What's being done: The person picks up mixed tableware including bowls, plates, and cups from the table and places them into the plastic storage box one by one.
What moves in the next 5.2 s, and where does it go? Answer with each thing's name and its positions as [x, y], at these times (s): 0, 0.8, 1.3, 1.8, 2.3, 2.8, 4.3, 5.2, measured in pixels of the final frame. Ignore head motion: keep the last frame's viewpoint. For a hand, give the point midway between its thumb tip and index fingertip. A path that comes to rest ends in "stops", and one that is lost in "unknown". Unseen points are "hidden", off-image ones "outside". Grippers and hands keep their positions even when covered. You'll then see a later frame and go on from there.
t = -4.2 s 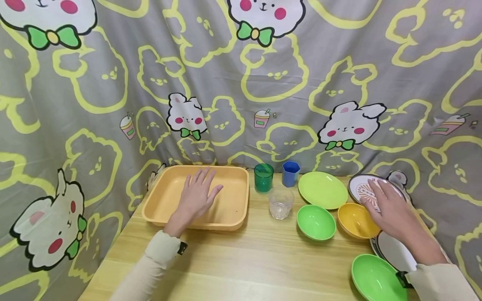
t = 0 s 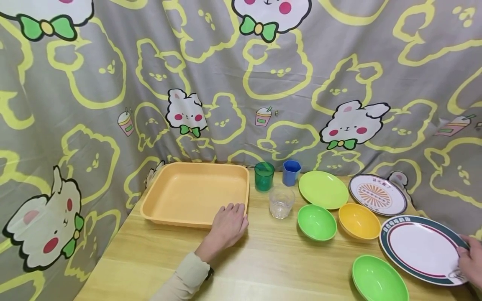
white plate with dark teal rim: hidden [430, 235] [417, 221] [397, 212] [376, 204] [353, 194] [313, 179] [293, 182]

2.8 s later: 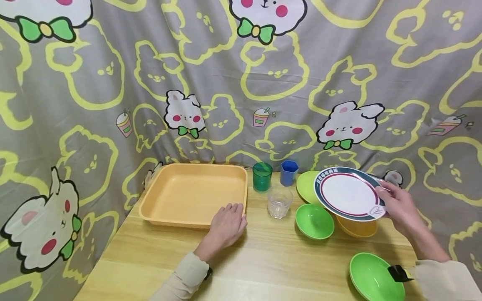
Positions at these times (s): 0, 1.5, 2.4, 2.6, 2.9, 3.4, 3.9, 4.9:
white plate with dark teal rim: [349, 193] [310, 179] [290, 182] [287, 182] [282, 182] [278, 182] [276, 183] [269, 189]
left hand: [242, 217] [243, 217] [243, 217] [243, 217] [245, 217] [249, 201] [251, 183] [247, 183]
right hand: [382, 186] [339, 172] [315, 176] [312, 176] [307, 177] [302, 178] [301, 179] [294, 183]

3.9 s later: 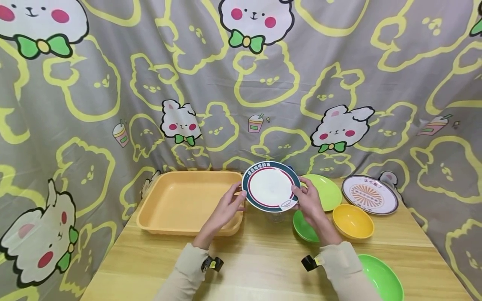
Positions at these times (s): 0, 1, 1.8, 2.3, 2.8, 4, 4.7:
white plate with dark teal rim: [271, 186] [265, 193] [257, 191] [242, 191] [222, 191] [190, 193] [186, 197]
left hand: [246, 187] [243, 187] [233, 189] [219, 190] [199, 191] [168, 198] [163, 200]
right hand: [296, 182] [289, 186] [282, 183] [288, 186] [304, 187] [350, 183] [370, 184]

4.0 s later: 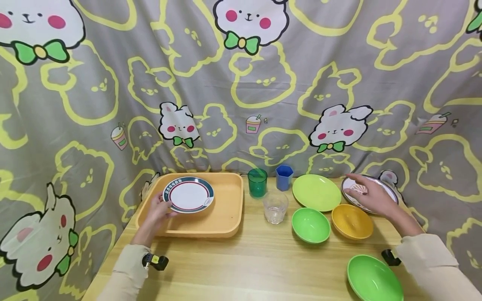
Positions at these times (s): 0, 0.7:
right hand: [348, 183] [369, 184]

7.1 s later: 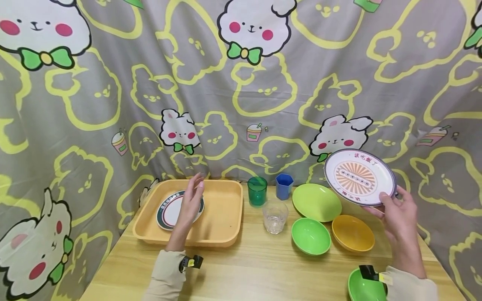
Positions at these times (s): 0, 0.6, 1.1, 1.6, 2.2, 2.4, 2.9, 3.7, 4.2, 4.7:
white plate with orange sunburst pattern: [360, 177] [342, 176] [328, 176] [314, 179] [301, 185] [295, 187] [283, 193] [273, 198] [272, 199] [267, 196]
left hand: [201, 178] [221, 174] [234, 175] [238, 180] [241, 184] [242, 185] [247, 188] [248, 195] [247, 196] [242, 192]
right hand: [391, 190] [373, 188] [357, 186] [344, 186] [330, 189] [325, 190] [313, 191] [301, 195] stops

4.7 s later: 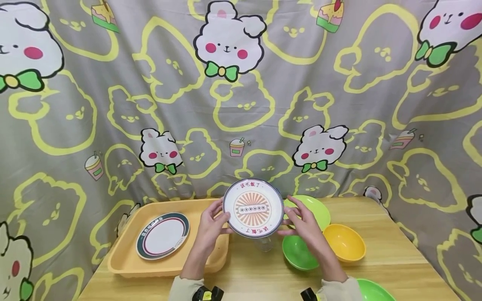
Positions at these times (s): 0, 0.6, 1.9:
white plate with orange sunburst pattern: [253, 208] [213, 208] [158, 230]
left hand: [227, 207] [187, 209] [129, 231]
right hand: [287, 203] [294, 205] [309, 197]

